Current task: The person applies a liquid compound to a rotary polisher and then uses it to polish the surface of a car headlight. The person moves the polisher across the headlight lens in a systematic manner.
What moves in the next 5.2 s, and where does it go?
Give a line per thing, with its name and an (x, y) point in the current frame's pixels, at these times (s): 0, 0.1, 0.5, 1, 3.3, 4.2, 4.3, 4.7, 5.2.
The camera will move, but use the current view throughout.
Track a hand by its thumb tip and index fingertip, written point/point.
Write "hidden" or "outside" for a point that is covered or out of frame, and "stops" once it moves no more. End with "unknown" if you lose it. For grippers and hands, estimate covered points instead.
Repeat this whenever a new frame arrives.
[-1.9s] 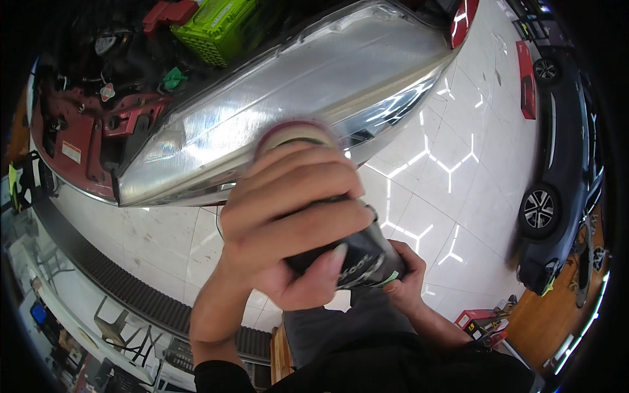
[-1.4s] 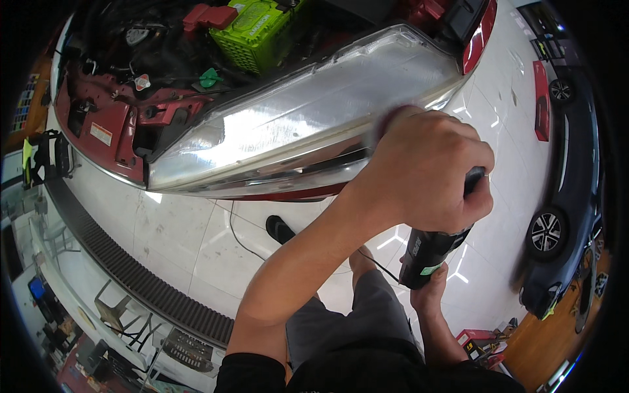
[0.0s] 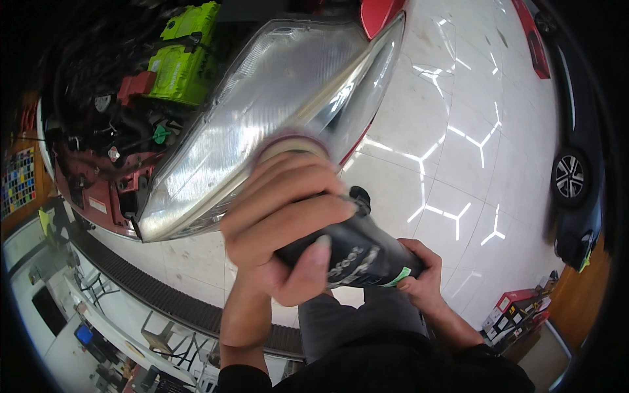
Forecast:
black rotary polisher: (339, 244) (360, 224) (411, 193) (380, 206) (412, 122) (399, 150) (391, 159) (351, 205) (393, 134)
left hand: (324, 246)/(339, 197) (358, 223)/(369, 177) (401, 176)/(404, 153) (338, 217)/(345, 175) (457, 121)/(437, 95) (447, 155)/(433, 133) (441, 163)/(426, 137) (371, 233)/(369, 197) (435, 144)/(419, 121)
right hand: (395, 288)/(393, 245) (412, 279)/(402, 239) (454, 256)/(429, 228) (438, 273)/(426, 232) (427, 176)/(383, 163) (413, 173)/(372, 158) (408, 182)/(368, 163) (369, 206)/(353, 179) (404, 153)/(369, 139)

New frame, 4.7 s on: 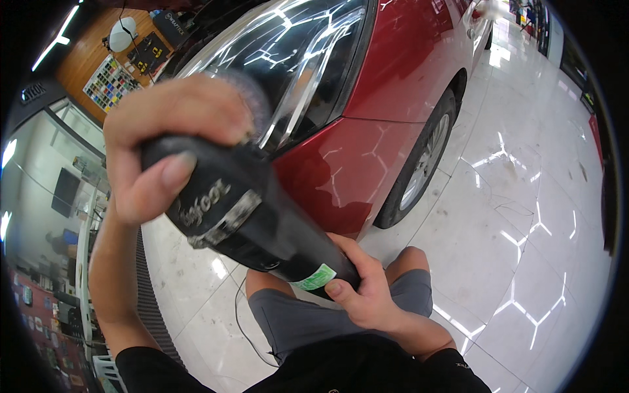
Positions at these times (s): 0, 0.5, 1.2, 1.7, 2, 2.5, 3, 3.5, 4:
black rotary polisher: (251, 208) (383, 137) (379, 181) (315, 195) (263, 204) (196, 212) (304, 165) (195, 202) (197, 205)
left hand: (181, 183)/(232, 132) (401, 60)/(394, 66) (398, 121)/(393, 104) (279, 176)/(274, 165) (200, 196)/(199, 186) (128, 103)/(161, 99) (305, 4)/(333, 13) (129, 68)/(172, 73) (120, 59)/(170, 66)
right hand: (323, 286)/(325, 237) (423, 223)/(381, 200) (410, 250)/(378, 220) (370, 289)/(365, 248) (314, 299)/(331, 252) (267, 309)/(289, 238) (340, 292)/(331, 234) (255, 320)/(290, 231) (271, 324)/(306, 232)

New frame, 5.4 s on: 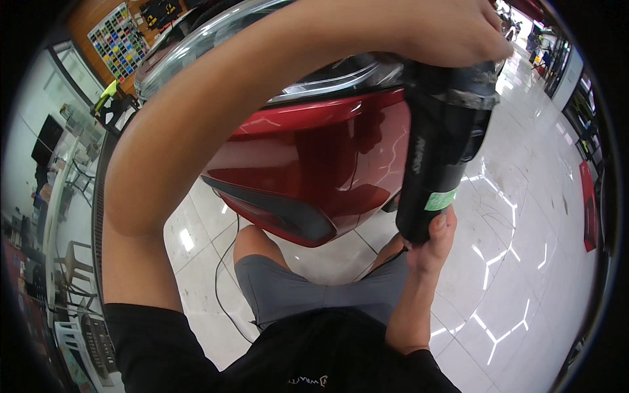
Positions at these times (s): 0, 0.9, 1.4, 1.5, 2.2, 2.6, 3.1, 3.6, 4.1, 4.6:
black rotary polisher: (444, 128) (280, 157) (271, 166) (269, 165) (451, 125) (414, 71) (204, 68) (149, 108) (299, 51) (165, 108)
left hand: (505, 48)/(479, 54) (248, 96)/(276, 100) (214, 113)/(249, 110) (204, 118)/(243, 113) (476, 39)/(471, 40) outside outside (134, 11)/(163, 20) unknown
right hand: (441, 222)/(419, 182) (315, 245)/(347, 185) (311, 253)/(342, 194) (312, 253)/(342, 193) (455, 231)/(424, 193) (424, 253)/(408, 192) (207, 239)/(297, 183) (170, 232)/(225, 161) (270, 247)/(306, 200) (139, 228)/(230, 200)

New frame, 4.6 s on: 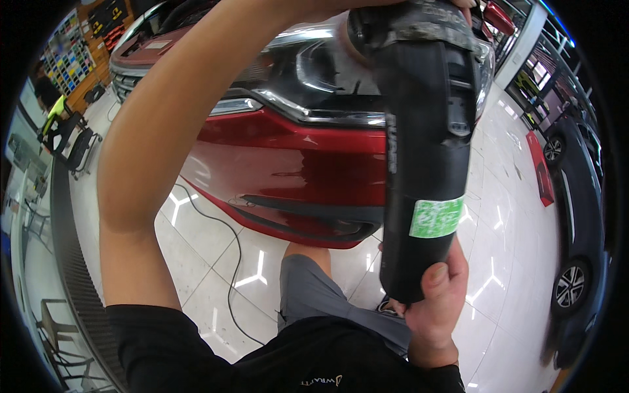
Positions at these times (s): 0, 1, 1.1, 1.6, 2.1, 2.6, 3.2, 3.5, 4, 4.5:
black rotary polisher: (425, 133) (300, 174) (301, 175) (305, 178) (271, 165) (336, 154) (211, 148) (284, 147) (271, 162) (253, 179)
left hand: outside/(460, 25) (279, 111)/(296, 113) (284, 115)/(300, 117) (291, 128)/(305, 125) (232, 87)/(258, 93) (374, 107)/(339, 65) (171, 79)/(165, 70) (255, 79)/(244, 59) (246, 112)/(231, 85) (199, 109)/(194, 99)
right hand: (446, 269)/(412, 219) (328, 257)/(355, 199) (330, 257)/(356, 200) (327, 256)/(354, 201) (305, 259)/(338, 196) (355, 251)/(370, 209) (266, 238)/(294, 174) (314, 252)/(347, 190) (332, 269)/(355, 196) (351, 304)/(369, 214)

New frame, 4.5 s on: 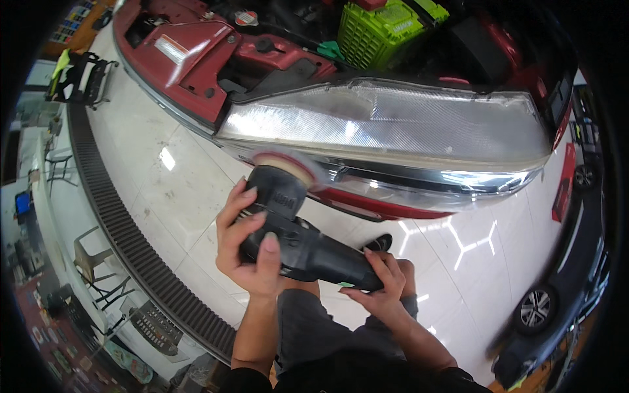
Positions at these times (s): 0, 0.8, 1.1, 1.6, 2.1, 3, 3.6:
black rotary polisher: (300, 241) (377, 225) (300, 227) (308, 241) (398, 257) (480, 255) (517, 246)
left hand: (271, 238)/(260, 213) (375, 244)/(380, 218) (275, 217)/(264, 191) (298, 228)/(286, 205) (443, 243)/(449, 219) (525, 241)/(532, 198) (558, 224)/(559, 203)
right hand: (340, 292)/(366, 249) (350, 302)/(383, 266) (319, 301)/(357, 258) (335, 304)/(366, 259) (393, 324)/(412, 279) (456, 332)/(463, 285) (498, 310)/(494, 269)

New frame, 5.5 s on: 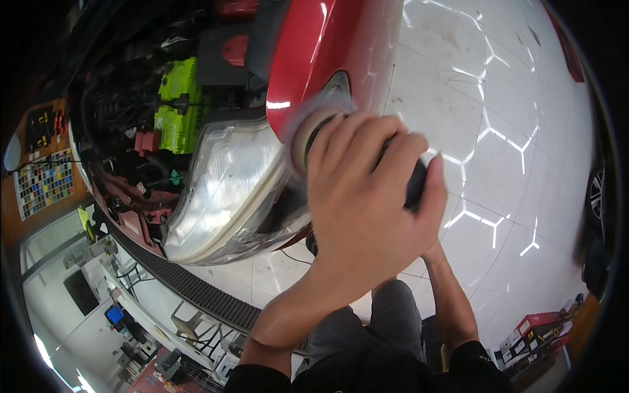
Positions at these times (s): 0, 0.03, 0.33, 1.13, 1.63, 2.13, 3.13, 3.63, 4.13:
black rotary polisher: (393, 182) (400, 174) (391, 190) (341, 266) (309, 280) (280, 289) (306, 285) (327, 287) (323, 285)
left hand: (423, 172)/(417, 156) (428, 163)/(422, 147) (415, 185)/(410, 171) (288, 299)/(272, 291) (255, 307)/(242, 301) (234, 306)/(224, 302) (254, 301)/(250, 294) (279, 305)/(277, 298) (278, 306)/(277, 297)
right hand: (417, 238)/(391, 209) (420, 235)/(393, 209) (413, 247)/(392, 219) (374, 332)/(389, 294) (339, 337)/(361, 302) (304, 334)/(328, 301) (327, 344)/(346, 310) (340, 343)/(359, 316) (342, 349)/(357, 322)

